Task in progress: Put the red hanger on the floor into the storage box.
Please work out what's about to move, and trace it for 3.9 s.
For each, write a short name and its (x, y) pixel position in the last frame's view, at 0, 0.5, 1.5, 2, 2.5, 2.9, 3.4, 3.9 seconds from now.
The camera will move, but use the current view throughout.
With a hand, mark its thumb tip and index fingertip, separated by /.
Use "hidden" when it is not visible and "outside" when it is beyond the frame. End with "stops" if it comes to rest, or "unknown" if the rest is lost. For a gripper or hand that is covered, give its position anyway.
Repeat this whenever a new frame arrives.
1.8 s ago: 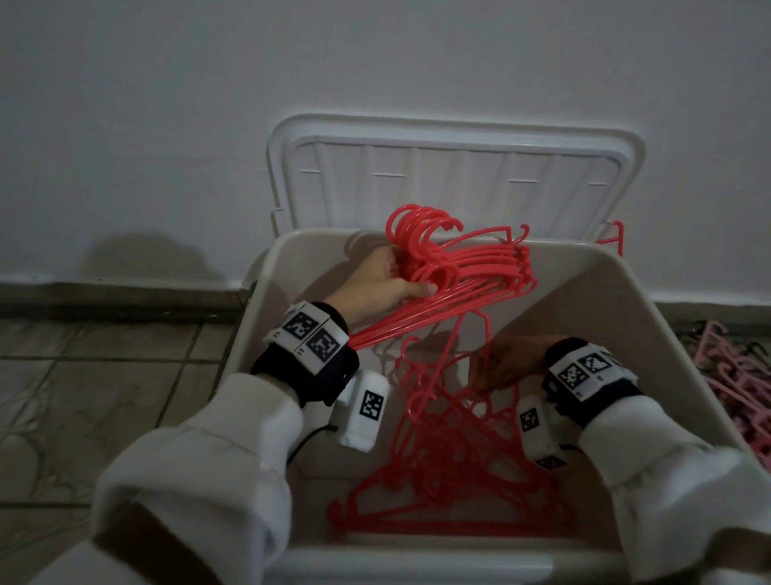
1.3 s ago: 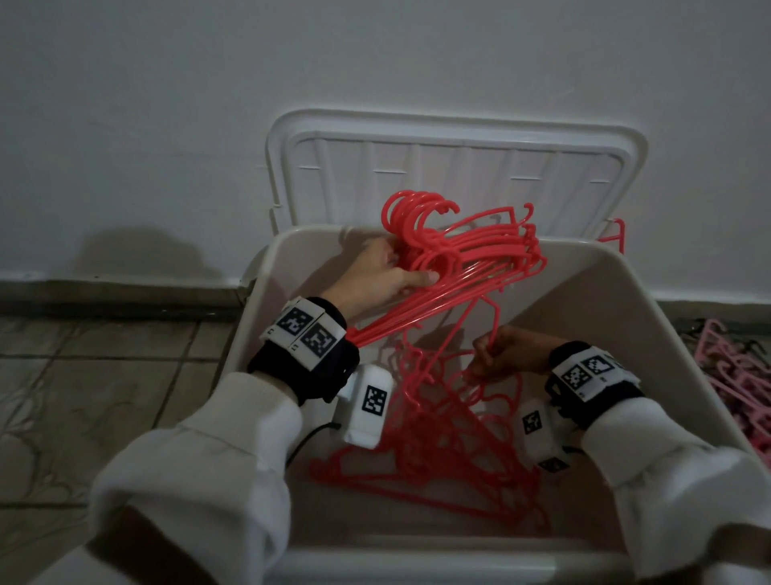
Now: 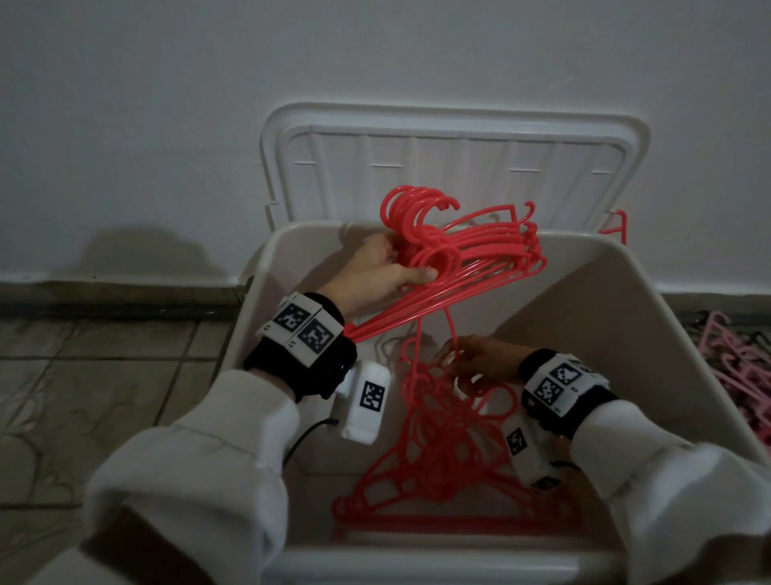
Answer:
red plastic hanger: (443, 368) (434, 368) (467, 373) (467, 369) (470, 383) (469, 377) (466, 379) (472, 390)
right hand: (448, 370)/(441, 369) (440, 365)/(439, 360) (488, 348)/(493, 333) (403, 404)/(399, 398) (402, 392)/(388, 386) (400, 414)/(385, 403) (402, 382)/(386, 373) (458, 346)/(456, 350)

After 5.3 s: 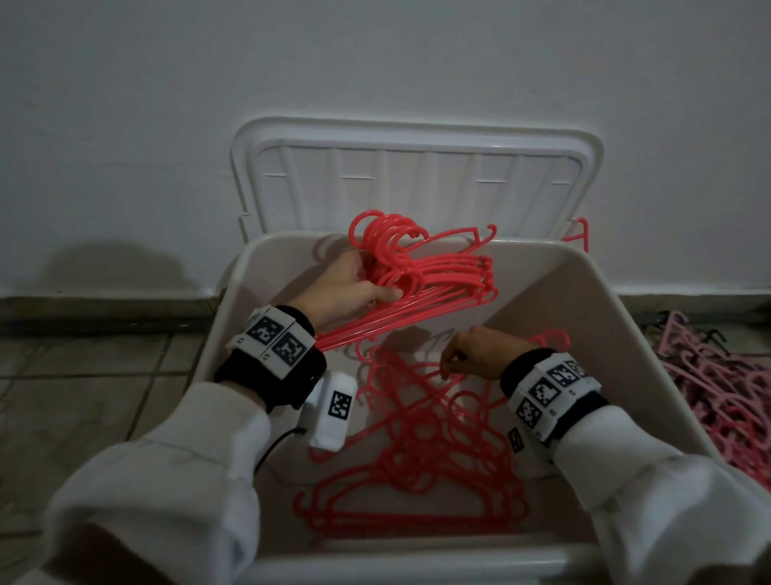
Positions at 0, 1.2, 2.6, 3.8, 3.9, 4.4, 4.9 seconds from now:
bunch of red hangers: (410, 283) (400, 286) (395, 286) (397, 307) (399, 310) (407, 318) (416, 316)
red plastic hanger: (464, 386) (441, 319) (455, 316) hidden hidden hidden hidden
left hand: (402, 294)/(408, 262) (398, 294)/(400, 273) (383, 300)/(391, 275) (398, 329)/(408, 301) (396, 346)/(407, 308) (402, 356)/(425, 309) (417, 343)/(412, 306)
right hand: (440, 365)/(440, 372) (460, 286)/(503, 305) (472, 271)/(483, 302) (414, 346)/(409, 339) (411, 349)/(403, 340) (426, 310)/(419, 304) (463, 296)/(456, 295)

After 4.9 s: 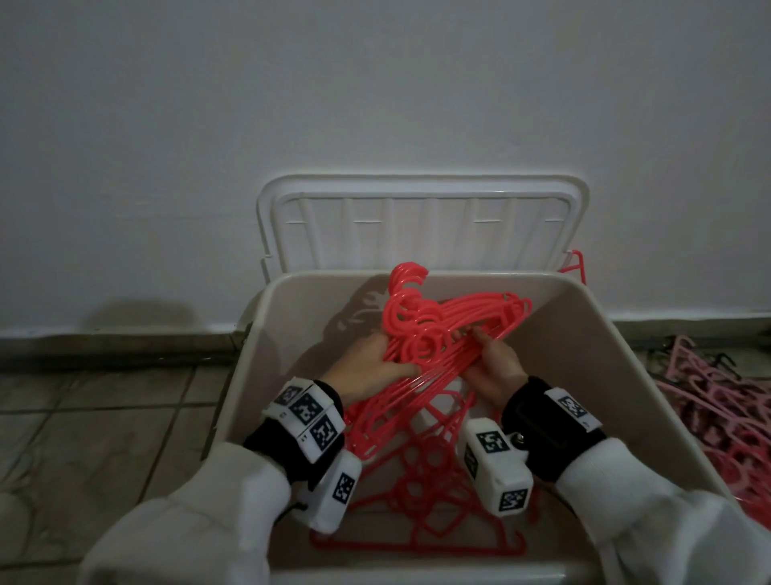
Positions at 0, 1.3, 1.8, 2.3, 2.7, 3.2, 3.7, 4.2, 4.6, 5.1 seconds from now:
bunch of red hangers: (424, 345) (410, 334) (400, 330) (395, 321) (391, 322) (378, 299) (379, 300) (391, 322) (395, 330) (403, 344)
red plastic hanger: hidden hidden hidden hidden (429, 422) (434, 386) (430, 382) (412, 377) (409, 358) (418, 352)
left hand: (426, 371)/(420, 336) (407, 351)/(398, 316) (420, 339)/(401, 329) (408, 322)/(393, 313) (403, 314)/(393, 313) (387, 285)/(380, 291) (390, 292)/(385, 295) (400, 316)/(388, 307) (409, 325)/(395, 324) (430, 360)/(423, 331)
right hand: (468, 326)/(461, 325) (431, 337)/(430, 338) (423, 387)/(413, 365) (389, 404)/(379, 382) (422, 400)/(418, 399) (477, 387)/(472, 388) (479, 375)/(460, 380) (470, 381)/(450, 389) (453, 356)/(450, 358) (425, 351)/(436, 343)

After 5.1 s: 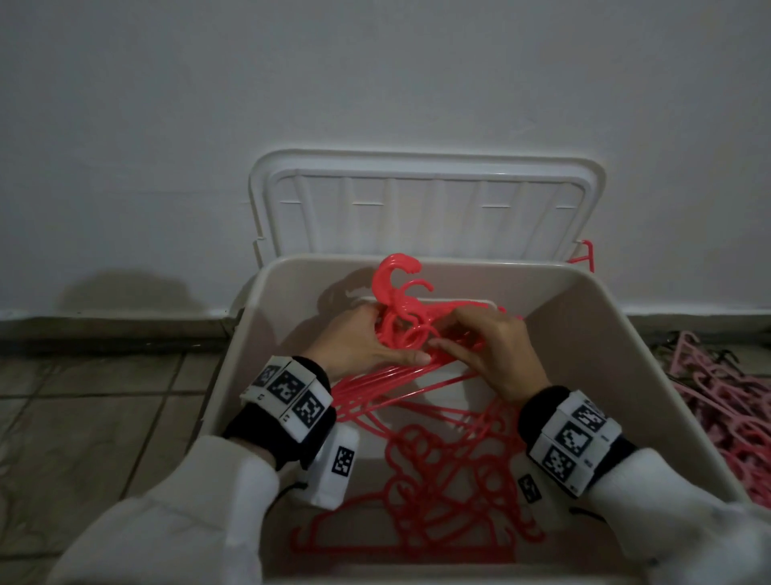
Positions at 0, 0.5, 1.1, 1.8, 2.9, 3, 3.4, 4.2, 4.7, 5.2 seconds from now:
red plastic hanger: (434, 422) (434, 422) (437, 422) (477, 402) (463, 306) (448, 331) (431, 342) hidden hidden hidden
left hand: (433, 353)/(425, 321) (407, 323)/(398, 329) (398, 324)/(392, 334) (393, 315)/(381, 329) (421, 308)/(414, 320) (414, 310)/(417, 317) (430, 330)/(420, 327) (389, 313)/(374, 327) stops
right hand: (427, 343)/(438, 334) (447, 344)/(459, 353) (460, 443)/(451, 443) (462, 380)/(458, 382) (448, 355)/(433, 350) (444, 373)/(430, 370) (418, 387)/(403, 386) (470, 430)/(450, 415) (446, 414)/(428, 388) (436, 410)/(442, 415)

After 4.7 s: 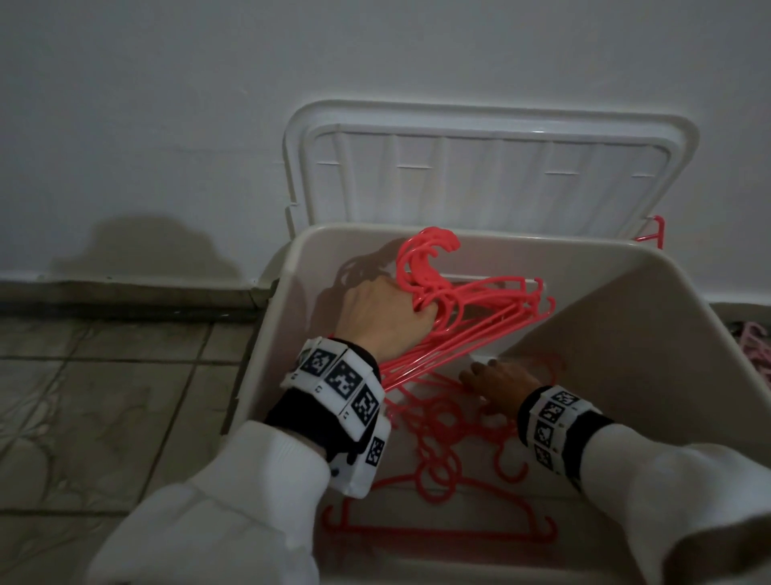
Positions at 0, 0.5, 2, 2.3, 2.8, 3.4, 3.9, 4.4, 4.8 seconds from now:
red plastic hanger: (476, 404) (499, 405) (547, 294) (476, 318) (503, 312) (486, 321) hidden hidden hidden
left hand: (433, 289)/(417, 303) (436, 291)/(420, 304) (443, 298)/(436, 317) (455, 299)/(442, 306) (461, 305)/(458, 313) (466, 309)/(475, 313) (461, 319)/(468, 315) (475, 359)/(474, 338) (459, 342)/(470, 317)
right hand: (482, 399)/(463, 370) (480, 398)/(484, 402) (512, 339)/(519, 330) (458, 362)/(460, 356) (486, 356)/(486, 348) (456, 345)/(459, 354) (464, 308)/(486, 344) (457, 314)/(454, 345) (448, 321)/(439, 337)

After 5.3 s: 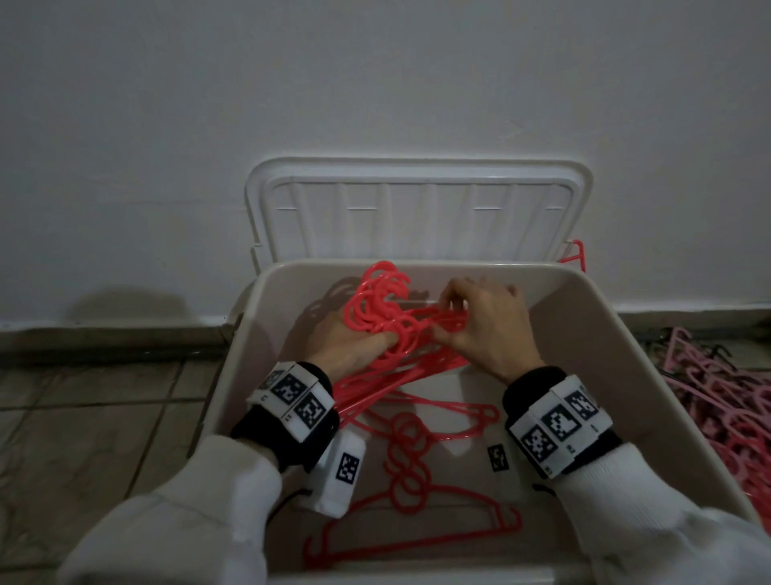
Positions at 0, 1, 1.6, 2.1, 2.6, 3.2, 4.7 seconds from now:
bunch of red hangers: (395, 338) (396, 335) (423, 353) (406, 338) (406, 339) (407, 341) (406, 334)
red plastic hanger: (414, 421) (414, 421) (414, 421) (414, 421) (409, 417) (416, 417) (471, 413)
left hand: (408, 325)/(397, 326) (394, 327)/(386, 322) (437, 370)/(434, 346) (411, 342)/(400, 322) (416, 342)/(401, 324) (414, 345)/(399, 332) (406, 339)/(392, 317)
right hand: (422, 326)/(441, 305) (401, 351)/(407, 316) (432, 337)/(422, 329) (484, 397)/(485, 392) (417, 424)/(423, 411) (433, 410)/(435, 405) (493, 377)/(500, 387)

